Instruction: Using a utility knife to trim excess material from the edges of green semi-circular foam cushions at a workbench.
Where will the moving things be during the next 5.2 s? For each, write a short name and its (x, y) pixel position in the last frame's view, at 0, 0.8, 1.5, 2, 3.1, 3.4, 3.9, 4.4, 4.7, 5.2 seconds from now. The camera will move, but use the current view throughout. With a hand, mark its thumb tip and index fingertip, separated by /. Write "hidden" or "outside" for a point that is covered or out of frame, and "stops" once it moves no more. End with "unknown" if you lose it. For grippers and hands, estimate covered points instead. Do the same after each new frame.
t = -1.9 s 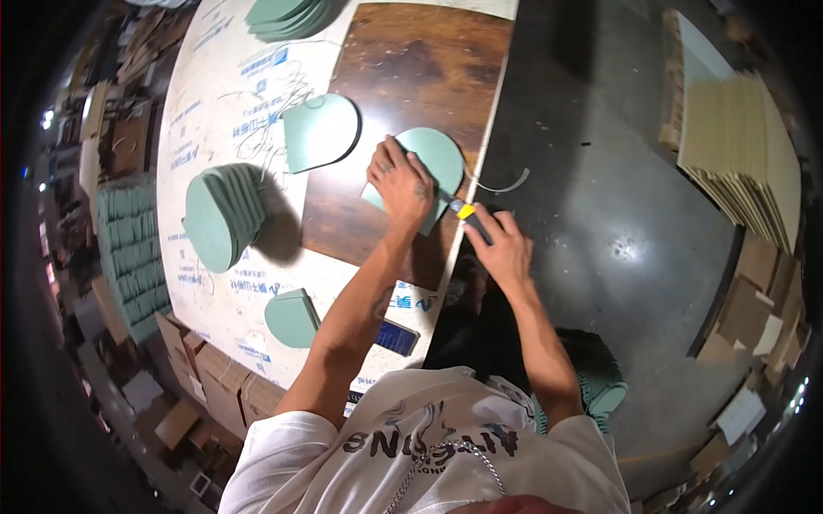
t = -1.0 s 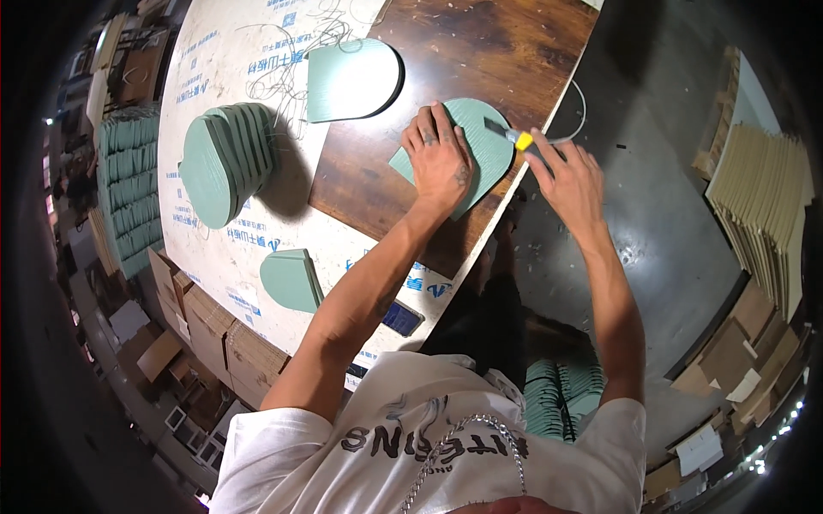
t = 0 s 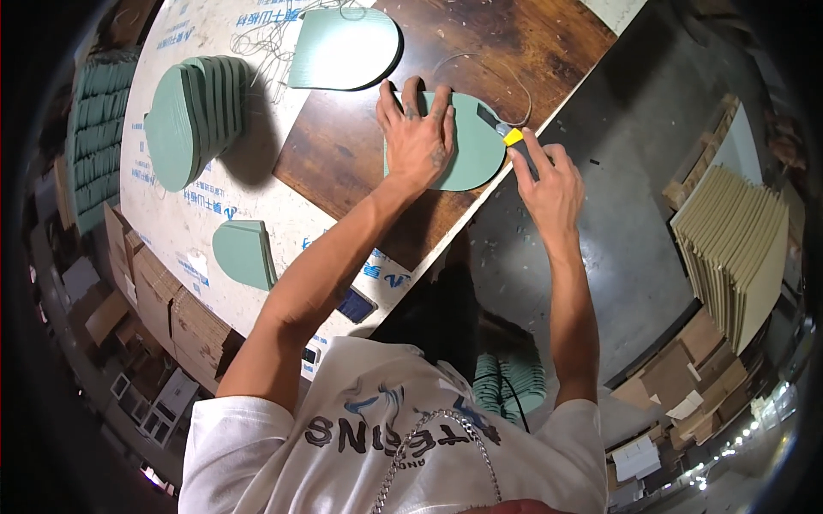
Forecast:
green arch-shaped foam cushion: (444, 141) (433, 134) (457, 134) (460, 141) (458, 141) (460, 126) (457, 146) (470, 179) (464, 308) (474, 357)
yellow and black utility knife: (514, 139) (507, 152) (519, 185) (522, 157) (516, 140) (529, 84) (526, 219) (523, 216) (559, 288) (586, 381)
left hand: (448, 112)/(446, 89) (434, 105)/(409, 84) (453, 99)/(433, 80) (453, 111)/(436, 87) (454, 105)/(443, 82) (455, 95)/(444, 75) (489, 144)/(493, 110) (495, 165)/(500, 133) (473, 280)/(468, 265) (386, 351)/(407, 307)
right hand: (513, 156)/(526, 136) (505, 169)/(517, 148) (518, 198)/(534, 181) (521, 172)/(534, 152) (513, 152)/(528, 133) (526, 99)/(542, 87) (520, 199)/(518, 205) (507, 206)/(512, 200) (529, 290)/(535, 275) (549, 375)/(557, 363)

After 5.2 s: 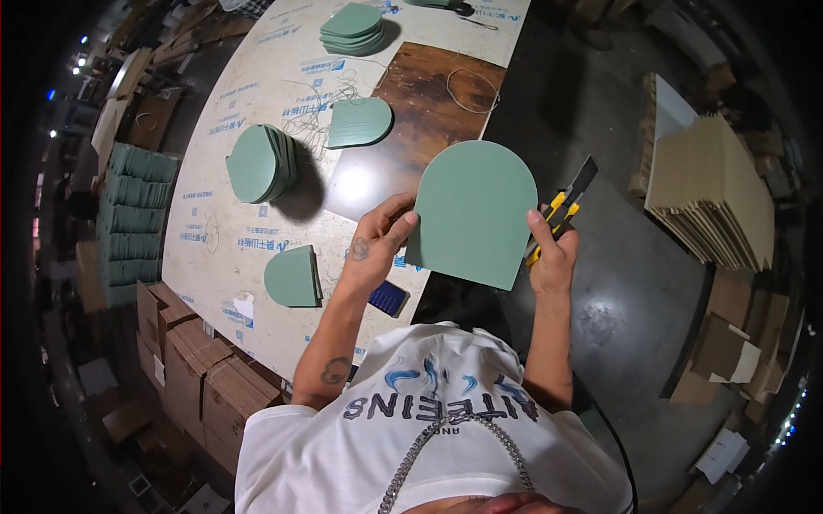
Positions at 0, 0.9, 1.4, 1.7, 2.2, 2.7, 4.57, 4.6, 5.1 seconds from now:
green arch-shaped foam cushion: (473, 215) (422, 188) (431, 174) (429, 167) (431, 165) (430, 165) (429, 166) stops
yellow and black utility knife: (558, 212) (448, 172) (467, 169) (486, 191) (481, 206) (468, 179) (473, 162) (471, 157) (474, 183)
left hand: (417, 210)/(425, 199) (404, 180)/(426, 178) (406, 163)/(409, 159) (423, 153)/(409, 138) (426, 149)/(414, 134) (424, 153)/(414, 136) (422, 152)/(414, 142) (422, 152)/(414, 142) (418, 145)/(394, 138)
right hand: (529, 215)/(533, 213) (436, 176)/(448, 196) (457, 169)/(455, 174) (483, 203)/(492, 186) (483, 218)/(489, 203) (472, 190)/(476, 176) (479, 176)/(480, 161) (477, 171)/(477, 156) (478, 195)/(481, 180)

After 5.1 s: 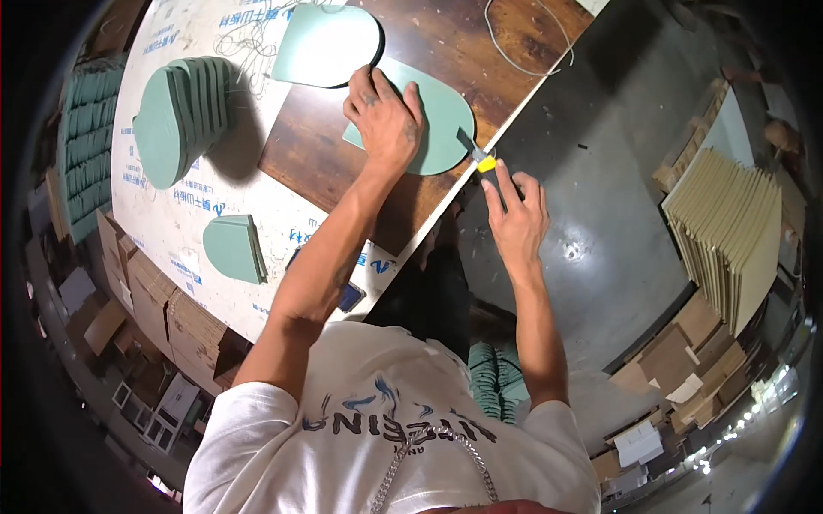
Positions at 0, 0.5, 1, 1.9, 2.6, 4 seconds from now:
green arch-shaped foam cushion: (417, 120) (420, 118) (430, 139) (432, 136) (441, 160) (736, 399)
yellow and black utility knife: (487, 167) (490, 133) (487, 169) (482, 103) (467, 199) (717, 432)
left hand: (418, 84)/(381, 65) (428, 90)/(400, 62) (423, 103)/(411, 85) (428, 101)/(416, 80) (436, 131)/(440, 104) (701, 440)/(729, 380)
right hand: (487, 186)/(498, 167) (492, 156)/(501, 136) (486, 184)/(497, 166) (483, 117)/(493, 97) (460, 192)/(470, 195) (718, 412)/(722, 404)

